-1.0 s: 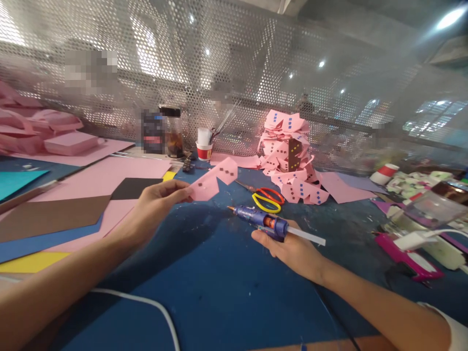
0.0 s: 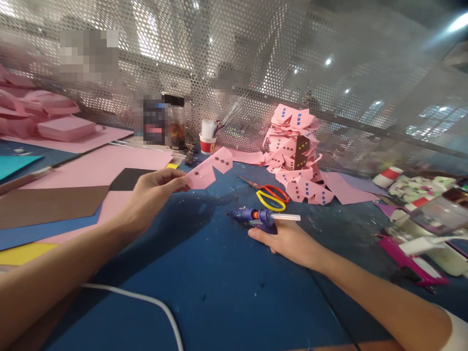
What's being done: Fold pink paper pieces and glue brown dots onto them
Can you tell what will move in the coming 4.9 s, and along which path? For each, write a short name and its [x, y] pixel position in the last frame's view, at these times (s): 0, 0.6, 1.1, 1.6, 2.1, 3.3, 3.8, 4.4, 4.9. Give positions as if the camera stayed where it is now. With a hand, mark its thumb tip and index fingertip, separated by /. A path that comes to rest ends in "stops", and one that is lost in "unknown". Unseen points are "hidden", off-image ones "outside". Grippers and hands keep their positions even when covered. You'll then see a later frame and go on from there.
pink paper piece with brown dots: [209, 168] [210, 169] [229, 187] [236, 195] stops
blue hot glue gun: [254, 217] [256, 216] [264, 233] [256, 241] [254, 242] stops
left hand: [191, 178]/[191, 183] [192, 179]/[193, 185] [206, 193]/[206, 197] [213, 201]/[213, 205] stops
right hand: [253, 230]/[252, 230] [253, 230]/[261, 238] [262, 240]/[266, 239] [265, 242]/[261, 238] stops

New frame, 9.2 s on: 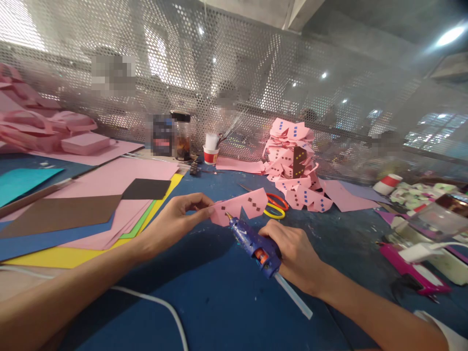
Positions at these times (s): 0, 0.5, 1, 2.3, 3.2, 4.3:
right hand: [264, 247]/[262, 243] [264, 244]/[264, 242] [265, 246]/[265, 246] [265, 245]/[267, 247] [262, 247]/[269, 249] [265, 244]/[267, 244]

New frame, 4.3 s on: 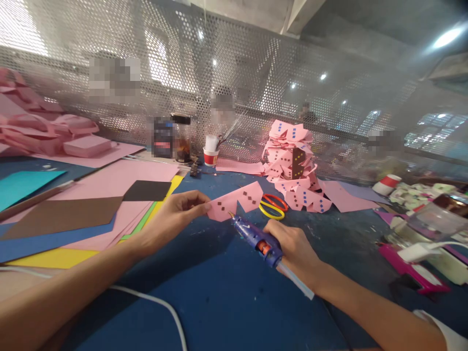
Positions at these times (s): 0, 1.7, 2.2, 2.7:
pink paper piece with brown dots: [234, 200] hidden hidden [194, 170]
blue hot glue gun: [258, 241] [272, 207] [272, 211] [275, 211]
right hand: [265, 244]/[266, 244] [267, 216]/[275, 228] [266, 220]/[272, 230] [267, 220]/[270, 226]

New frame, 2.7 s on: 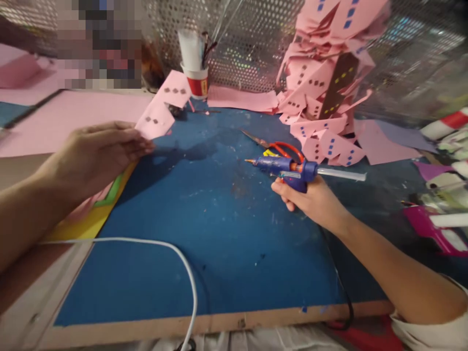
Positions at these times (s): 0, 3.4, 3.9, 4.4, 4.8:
pink paper piece with brown dots: [162, 105] hidden hidden [174, 122] [200, 147]
blue hot glue gun: [287, 171] [273, 160] [282, 155] [283, 172] [262, 193]
right hand: [274, 184]/[277, 188] [267, 169]/[269, 174] [273, 164]/[275, 174] [267, 183]/[270, 189] [246, 205]/[261, 211]

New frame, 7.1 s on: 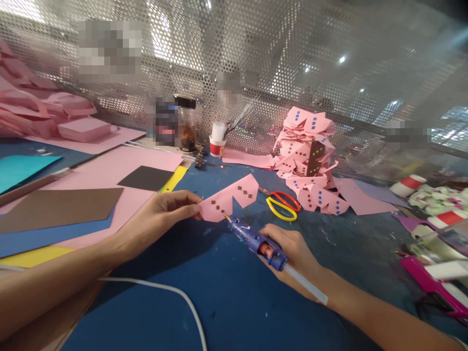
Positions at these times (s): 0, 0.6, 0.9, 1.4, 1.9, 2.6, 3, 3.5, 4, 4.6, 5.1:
pink paper piece with brown dots: [228, 198] [229, 197] [229, 197] [229, 198] [229, 198] [231, 200] [231, 200] [230, 200] [227, 195] [213, 178] [205, 173]
blue hot glue gun: [259, 244] [259, 243] [259, 242] [258, 241] [259, 242] [258, 243] [261, 242] [258, 243] [264, 240] [318, 221] [290, 250]
left hand: [203, 207]/[206, 211] [203, 207]/[206, 211] [204, 208]/[206, 212] [203, 209]/[207, 212] [203, 210]/[206, 213] [204, 210]/[207, 212] [205, 209]/[208, 212] [204, 210]/[207, 212] [202, 205]/[205, 209] [194, 191]/[196, 193] [187, 187]/[185, 183]
right hand: [260, 252]/[259, 247] [264, 251]/[259, 245] [263, 252]/[258, 246] [263, 253]/[259, 246] [264, 252]/[259, 246] [262, 254]/[257, 246] [266, 253]/[259, 247] [262, 252]/[258, 247] [266, 250]/[261, 244] [313, 232]/[317, 223] [297, 263]/[298, 247]

